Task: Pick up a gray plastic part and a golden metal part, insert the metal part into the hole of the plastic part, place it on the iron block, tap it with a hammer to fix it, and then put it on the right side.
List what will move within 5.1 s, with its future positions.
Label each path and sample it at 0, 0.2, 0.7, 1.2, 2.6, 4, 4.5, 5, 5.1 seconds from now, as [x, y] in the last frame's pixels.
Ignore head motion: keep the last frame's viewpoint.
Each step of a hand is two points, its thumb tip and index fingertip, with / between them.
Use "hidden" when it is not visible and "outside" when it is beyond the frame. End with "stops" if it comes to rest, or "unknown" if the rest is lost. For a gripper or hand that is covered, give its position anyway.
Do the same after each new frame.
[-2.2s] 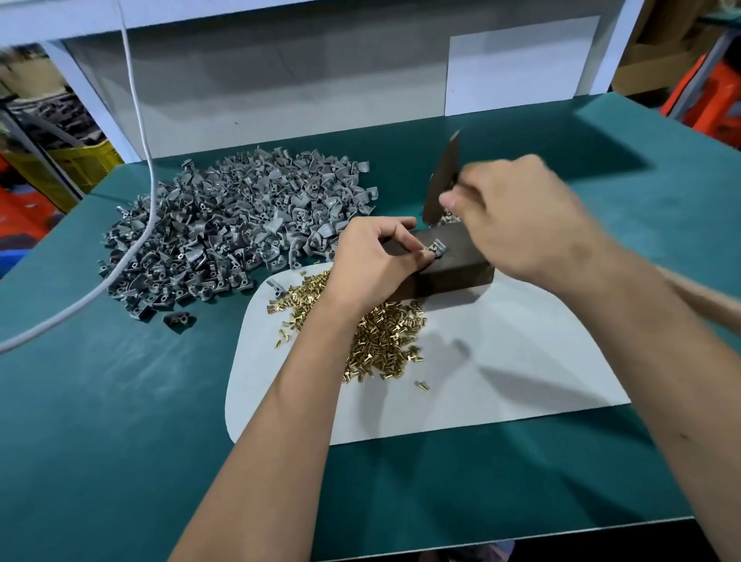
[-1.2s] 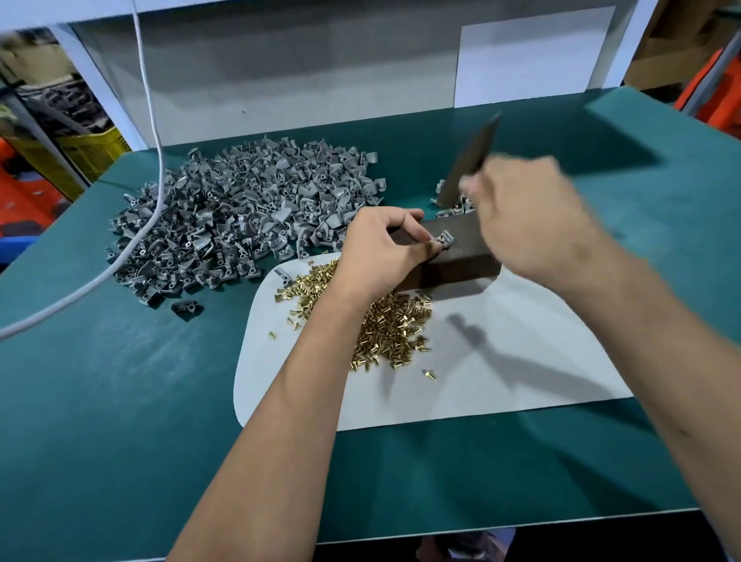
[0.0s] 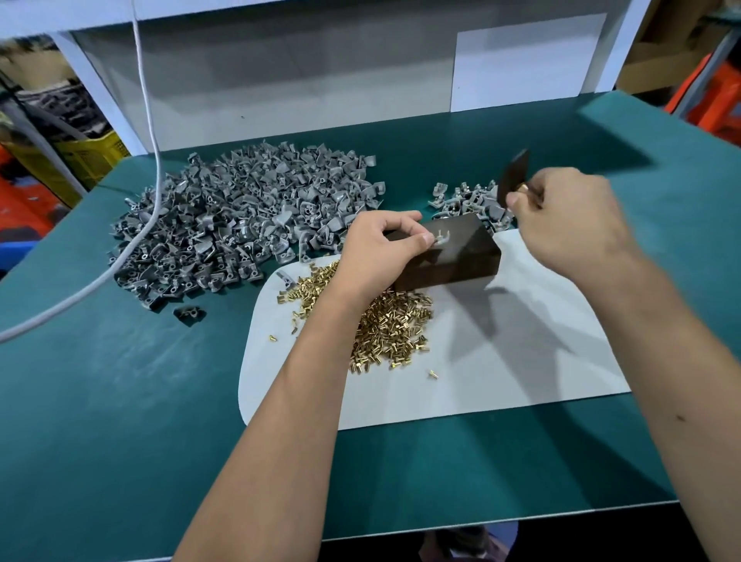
hammer with wooden handle: [514, 180] [515, 228] [516, 249] [586, 263] stops
gray plastic part: [286, 279] [286, 279] [286, 279] [286, 279] [287, 278] [391, 188] [422, 204] stops
small brass rivet: hidden hidden hidden hidden hidden [474, 205] [435, 204] [429, 204] [429, 204]
left hand: [428, 244]/[431, 246] [426, 238]/[428, 245] [429, 238]/[429, 241] [415, 231]/[418, 238] [281, 281]/[290, 277] [397, 201]/[390, 186] [423, 227]/[420, 200] stops
right hand: [514, 197]/[534, 218] [523, 239]/[530, 246] [530, 262]/[526, 257] [423, 233]/[423, 228] [329, 253]/[321, 251] [482, 202]/[473, 203] [451, 202]/[442, 201] [435, 200]/[432, 195] [435, 202]/[431, 198]

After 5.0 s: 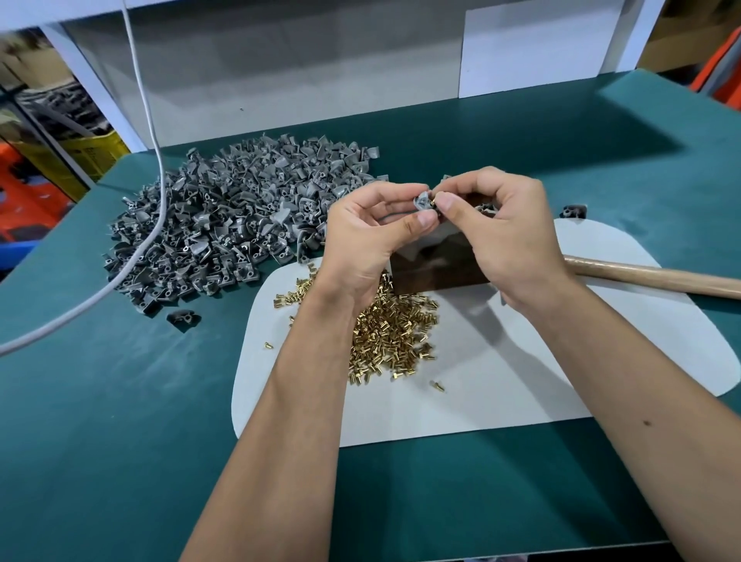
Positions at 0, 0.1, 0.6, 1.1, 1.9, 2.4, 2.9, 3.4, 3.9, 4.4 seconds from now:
hammer with wooden handle: [614, 272] [614, 272] [614, 272] [614, 272] [614, 272] [614, 272] [614, 272] [614, 272] [523, 259] [483, 163]
gray plastic part: [424, 202] [423, 201] [427, 213] [420, 202] [442, 195] [444, 198] [449, 205] [445, 206] [439, 237] [444, 234]
small brass rivet: [433, 200] [433, 200] [435, 214] [430, 207] [447, 200] [450, 202] [452, 207] [445, 221] [438, 233] [441, 231]
left hand: [432, 225]/[423, 196] [431, 226]/[420, 197] [433, 239]/[422, 212] [426, 226]/[418, 201] [420, 192]/[429, 192] [442, 216]/[439, 201] [441, 225]/[437, 216] [443, 224]/[430, 199] [426, 231]/[429, 229] [431, 243]/[433, 237]
right hand: [440, 196]/[436, 190] [439, 198]/[435, 193] [440, 212]/[435, 211] [439, 200]/[429, 198] [459, 187]/[456, 195] [458, 193]/[451, 195] [461, 204]/[453, 203] [473, 192]/[458, 201] [534, 273]/[552, 268] [483, 185]/[498, 215]

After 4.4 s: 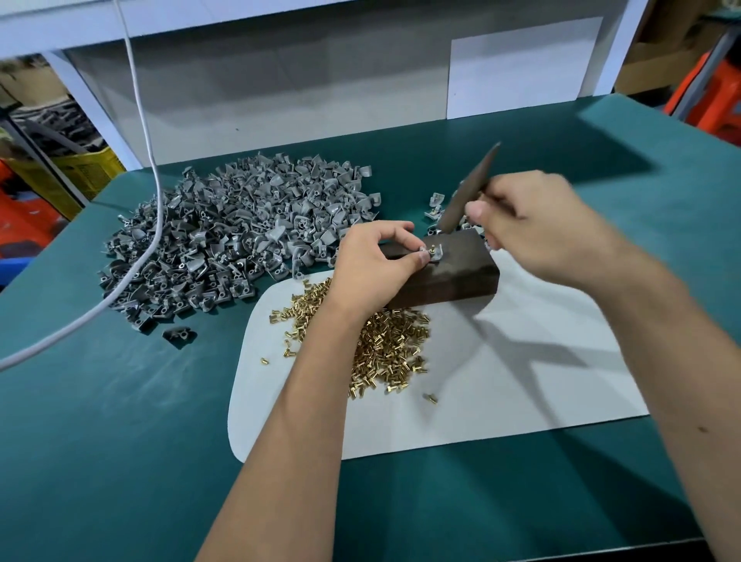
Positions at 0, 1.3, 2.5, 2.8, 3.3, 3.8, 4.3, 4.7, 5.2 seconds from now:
hammer with wooden handle: [468, 189] [447, 202] [458, 157] [453, 202] [512, 274] [591, 276] stops
gray plastic part: [434, 251] [434, 253] [432, 251] [432, 252] [429, 247] [420, 241] hidden hidden hidden
gray plastic part: hidden hidden hidden hidden hidden hidden [302, 258] [210, 230] [207, 236]
left hand: [422, 259]/[424, 254] [425, 260]/[421, 254] [423, 257]/[418, 252] [421, 256]/[420, 253] [421, 247]/[423, 250] [415, 241]/[419, 249] [305, 255]/[296, 267] [215, 220]/[213, 231] [210, 226]/[211, 238]
right hand: [470, 205]/[485, 233] [451, 213]/[460, 218] [457, 182]/[473, 196] [455, 216]/[471, 232] [524, 288]/[524, 281] [418, 248]/[415, 235] [400, 212]/[400, 195] [313, 248]/[303, 246] [299, 262]/[293, 255]

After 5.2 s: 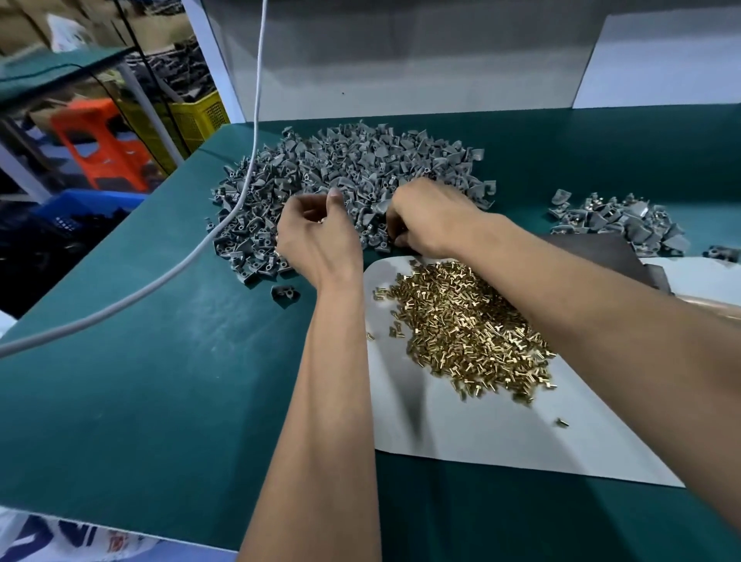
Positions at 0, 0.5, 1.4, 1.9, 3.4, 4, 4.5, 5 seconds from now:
gray plastic part: [328, 199] [410, 184] [582, 232] [586, 232] [587, 224] [586, 230] [584, 236] [578, 260]
small brass rivet: hidden [480, 194] [590, 238] [595, 233] [597, 227] [595, 237] [592, 238] [576, 257]
left hand: [331, 189]/[333, 202] [408, 186]/[407, 184] [561, 241]/[577, 231] [564, 243]/[573, 231] [580, 252]/[578, 215] [576, 258]/[574, 228] [575, 263]/[574, 228] [563, 260]/[570, 245]
right hand: [405, 241]/[399, 233] [478, 199]/[475, 196] [596, 238]/[608, 218] [599, 236]/[614, 224] [609, 225]/[603, 220] [613, 237]/[606, 237] [600, 239]/[591, 239] [675, 283]/[685, 286]

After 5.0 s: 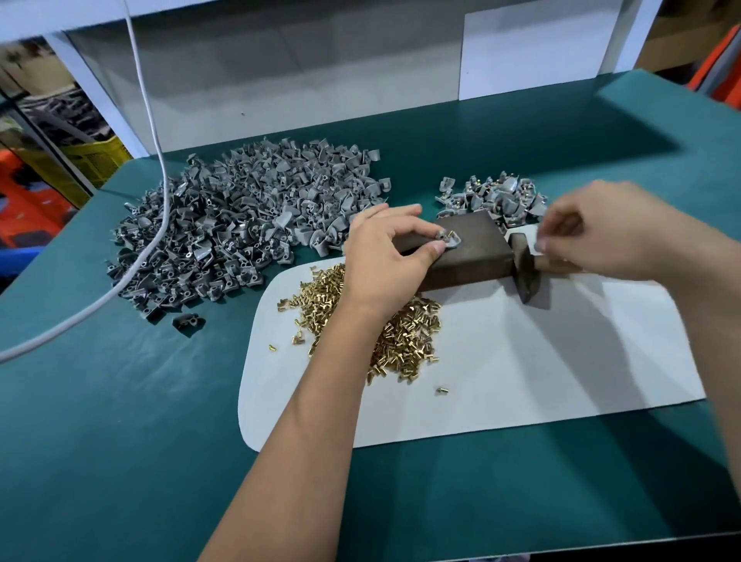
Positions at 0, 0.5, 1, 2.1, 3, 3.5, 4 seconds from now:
hammer with wooden handle: [544, 265] [531, 200] [488, 145] [473, 195] [465, 196] [533, 223] [685, 281]
right hand: [532, 245]/[540, 247] [540, 213]/[555, 218] [486, 164]/[508, 201] [475, 206]/[505, 232] [467, 211]/[478, 227] [535, 240]/[554, 246] [466, 250]/[456, 227]

